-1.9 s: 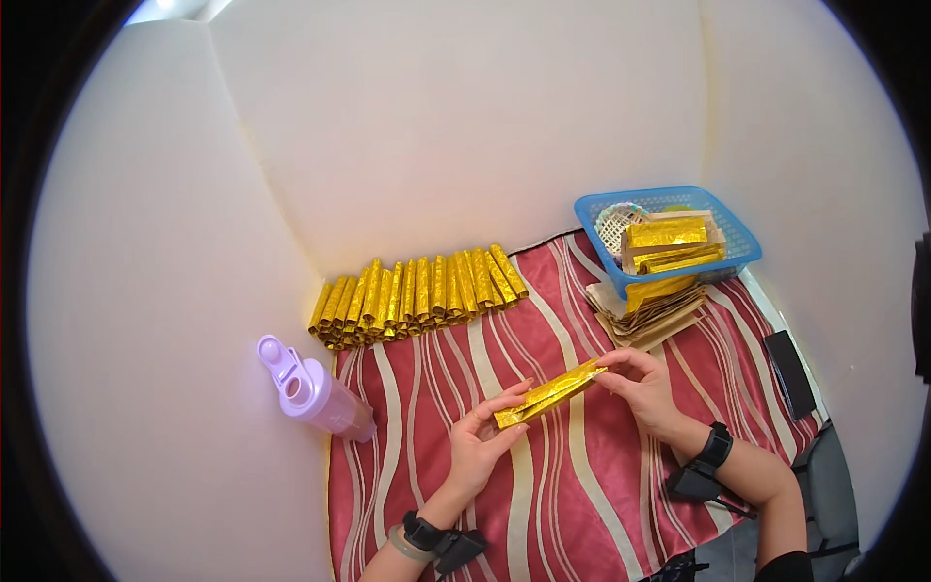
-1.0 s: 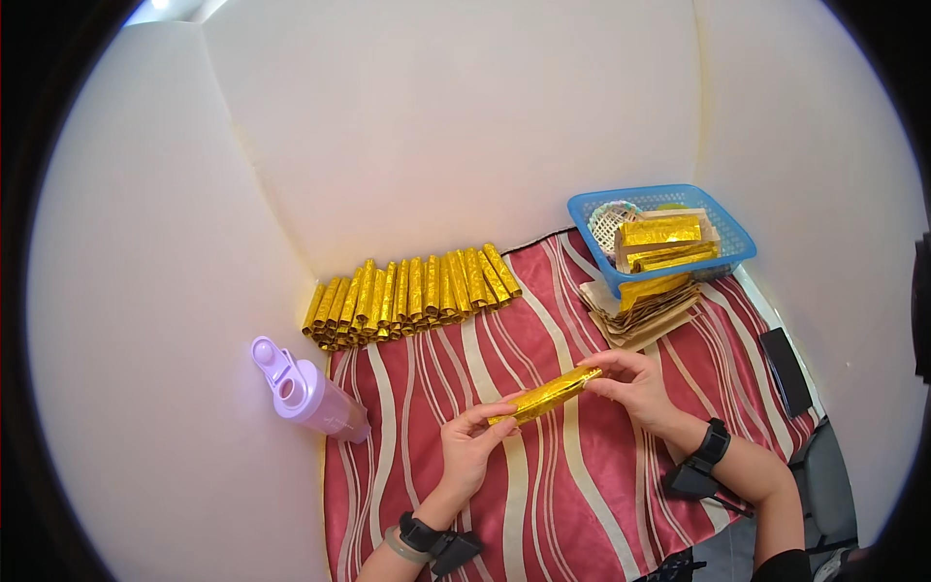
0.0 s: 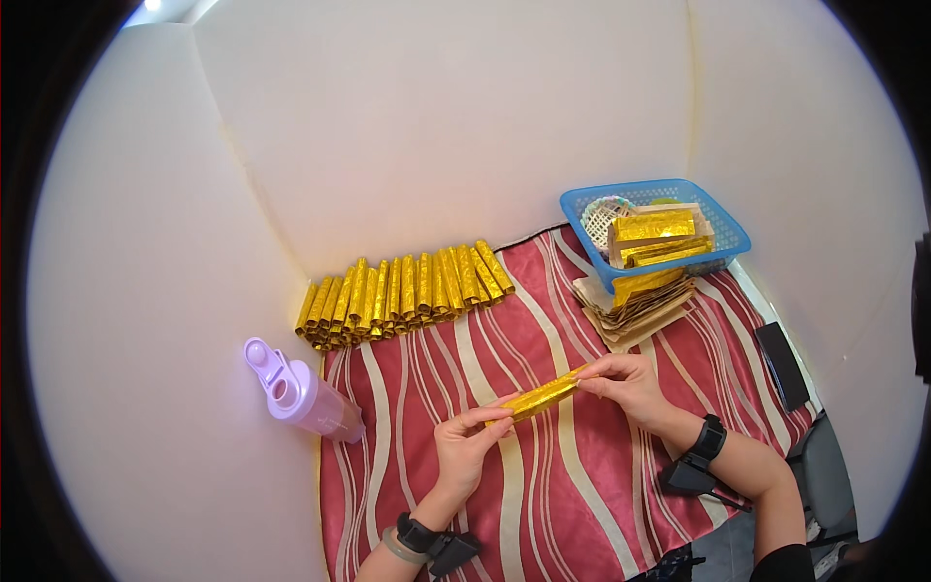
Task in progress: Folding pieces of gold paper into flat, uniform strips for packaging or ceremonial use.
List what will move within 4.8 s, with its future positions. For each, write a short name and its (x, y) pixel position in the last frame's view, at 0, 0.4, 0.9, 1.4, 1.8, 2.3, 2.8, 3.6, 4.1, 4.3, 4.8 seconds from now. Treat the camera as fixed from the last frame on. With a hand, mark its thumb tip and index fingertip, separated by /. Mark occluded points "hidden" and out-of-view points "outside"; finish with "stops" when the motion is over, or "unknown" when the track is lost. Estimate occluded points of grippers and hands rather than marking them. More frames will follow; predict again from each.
rolled gold paper tube: (540, 397) (544, 383) (542, 385) (539, 383) (539, 381) (386, 288) (382, 283) (369, 292) hidden hidden hidden
gold paper sheet with tan back: (647, 284) (647, 284) (647, 284) (647, 284) (647, 284) (647, 284) (647, 284) (647, 284) (647, 284) (648, 290) (651, 315)
left hand: (506, 422)/(509, 409) (511, 418)/(491, 383) (499, 413)/(494, 392) (495, 411)/(492, 396) (492, 404)/(492, 391) (382, 334)/(370, 318) (400, 330)/(376, 307) (383, 345)/(374, 325) (464, 382)/(468, 370) (476, 391)/(482, 381) (484, 411)/(494, 406)
right hand: (583, 384)/(574, 376) (588, 377)/(579, 366) (582, 382)/(575, 369) (584, 382)/(576, 372) (583, 379)/(575, 366) (583, 368)/(570, 360) (566, 393)/(554, 389) (565, 387)/(555, 380) (635, 311)/(625, 299) (633, 321)/(626, 313) (627, 333)/(624, 315)

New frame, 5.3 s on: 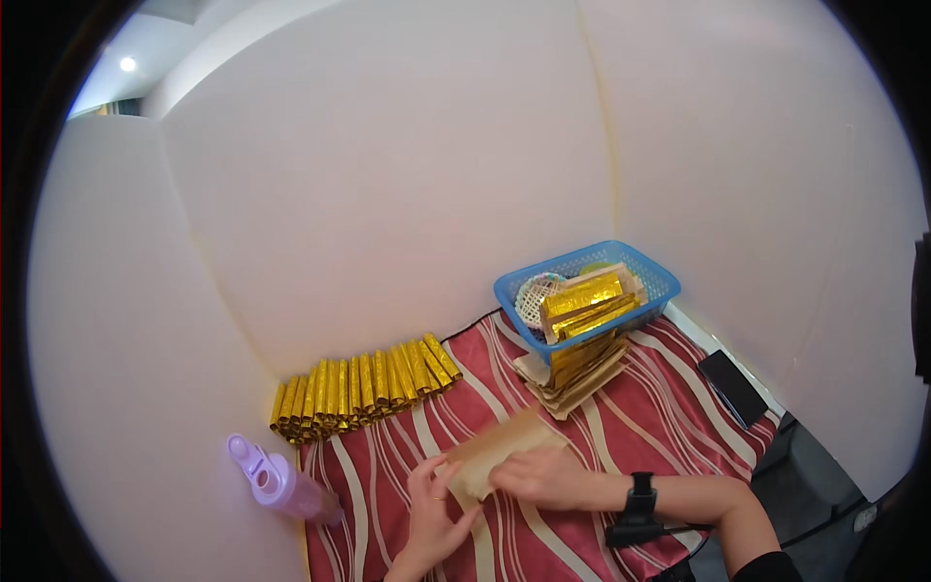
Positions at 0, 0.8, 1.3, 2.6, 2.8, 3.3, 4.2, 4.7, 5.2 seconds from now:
gold paper sheet with tan back: (505, 453) (485, 478) (483, 481) (480, 474) (491, 475) (481, 477) (484, 491) (501, 522) (496, 513)
left hand: (479, 504)/(465, 466) (479, 518)/(478, 510) (472, 515)/(464, 505) (477, 528)/(490, 513) (485, 527)/(494, 513) (456, 516)/(457, 495) (483, 506)/(452, 476) (485, 525)/(501, 505) (473, 527)/(479, 518)
right hand: (512, 482)/(509, 474) (534, 485)/(530, 478) (533, 474)/(531, 464) (549, 532)/(526, 467) (534, 555)/(505, 493) (542, 544)/(527, 483) (540, 581)/(512, 544) (542, 499)/(510, 483) (533, 510)/(528, 491)

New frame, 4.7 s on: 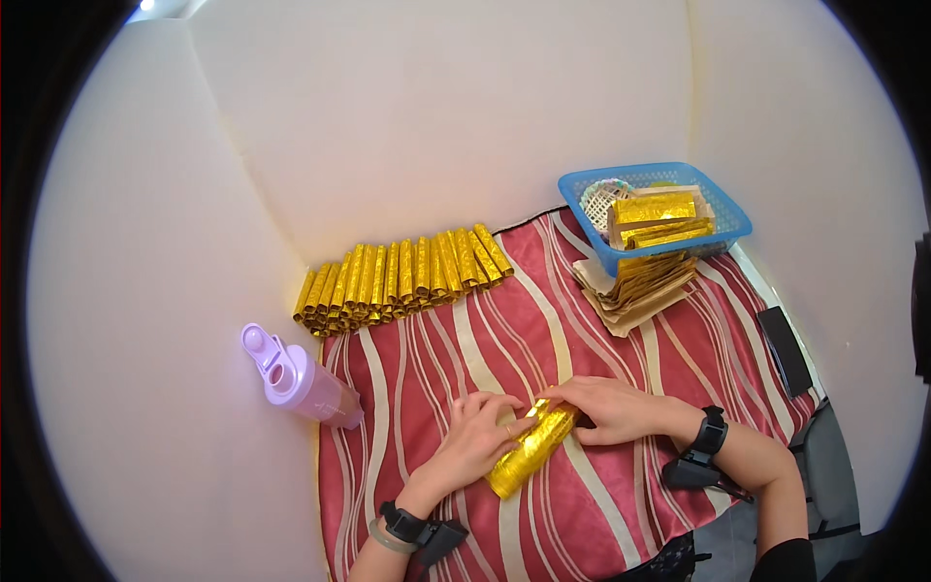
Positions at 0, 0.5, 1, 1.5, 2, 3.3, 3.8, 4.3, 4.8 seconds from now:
gold paper sheet with tan back: (532, 447) (529, 436) (536, 449) (536, 438) (541, 439) (532, 429) stops
left hand: (512, 446)/(533, 426) (499, 447)/(507, 437) (522, 502)/(512, 475) (527, 493)/(516, 477) (515, 489)/(511, 450) (517, 429)/(508, 411) (518, 455)/(501, 410) (528, 484)/(507, 419) (537, 493)/(525, 470)
right hand: (579, 426)/(548, 403) (567, 437)/(565, 415) (586, 451)/(586, 440) (576, 444)/(576, 432) (575, 435)/(558, 375) (530, 376)/(496, 353) (560, 429)/(537, 381) (571, 446)/(536, 382) (581, 465)/(572, 445)

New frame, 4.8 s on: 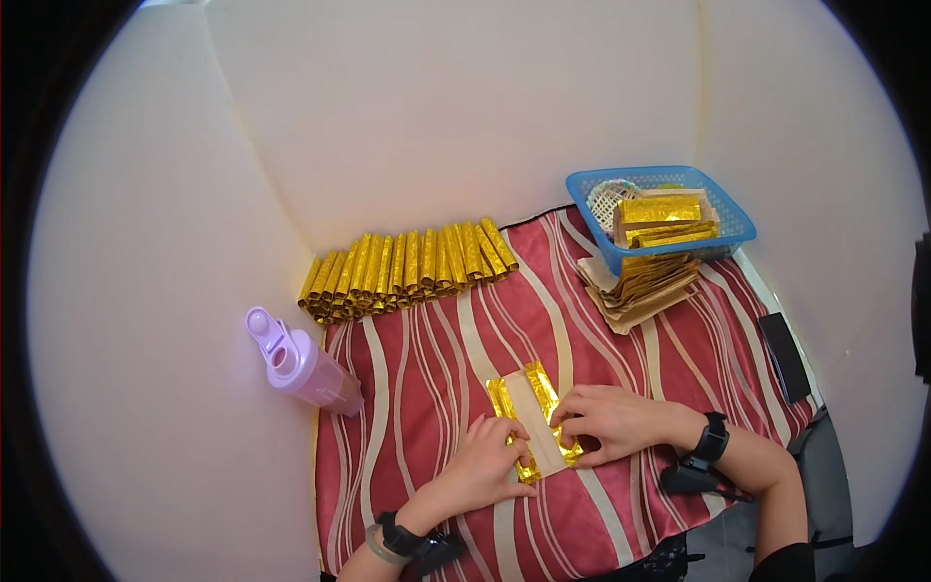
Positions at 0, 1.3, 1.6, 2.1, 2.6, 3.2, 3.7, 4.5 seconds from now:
gold paper sheet with tan back: (534, 420) (543, 402) (552, 402) (541, 407) (540, 409) (548, 402) (535, 402) (524, 401)
left hand: (533, 488)/(522, 464) (505, 435)/(491, 420) (522, 447)/(499, 420) (522, 451)/(499, 419) (526, 449)/(505, 418) (519, 446)/(501, 413) unknown
right hand: (578, 462)/(569, 441) (552, 485)/(531, 453) (534, 475)/(522, 418) (554, 429)/(576, 359) (542, 427)/(570, 361) (598, 371)/(601, 341) (582, 390)/(571, 355) (566, 393)/(559, 369)

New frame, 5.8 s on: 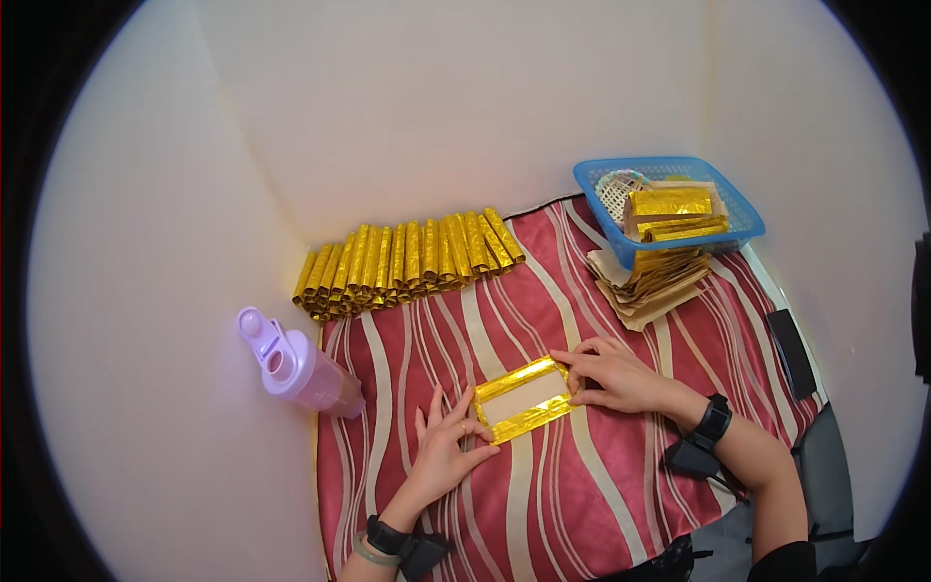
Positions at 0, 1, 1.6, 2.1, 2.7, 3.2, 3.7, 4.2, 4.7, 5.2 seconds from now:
left hand: (497, 452)/(486, 442) (492, 451)/(485, 433) (491, 447)/(487, 439) (495, 440)/(486, 435) (494, 434)/(483, 433) (493, 434)/(480, 436) (493, 434)/(479, 437) (487, 436)/(478, 432) stops
right hand: (575, 406)/(560, 371) (573, 406)/(569, 381) (574, 413)/(576, 400) (572, 409)/(575, 397) (566, 404)/(570, 394) (567, 404)/(572, 392) (568, 404)/(572, 391) (576, 402)/(579, 390) (591, 407)/(588, 398) (582, 395)/(582, 383)

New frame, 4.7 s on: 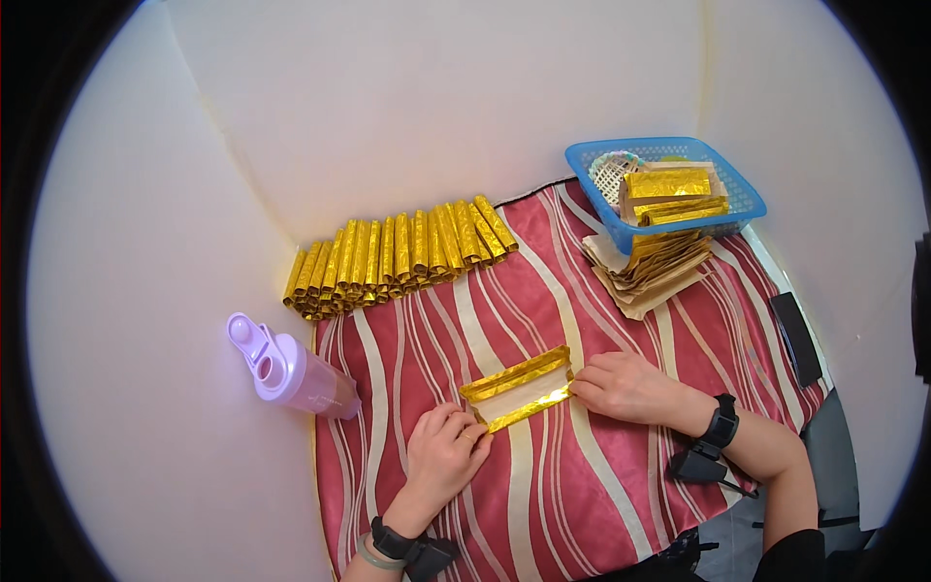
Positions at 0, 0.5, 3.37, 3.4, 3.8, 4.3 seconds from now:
left hand: (486, 439)/(482, 430) (481, 434)/(477, 425) (494, 435)/(495, 433) (496, 435)/(497, 431) (499, 426)/(507, 403) (498, 433)/(523, 410)
right hand: (590, 399)/(587, 390) (581, 387)/(580, 374) (586, 383)/(586, 378) (586, 384)/(586, 378) (581, 385)/(558, 376) (577, 410)/(551, 374)

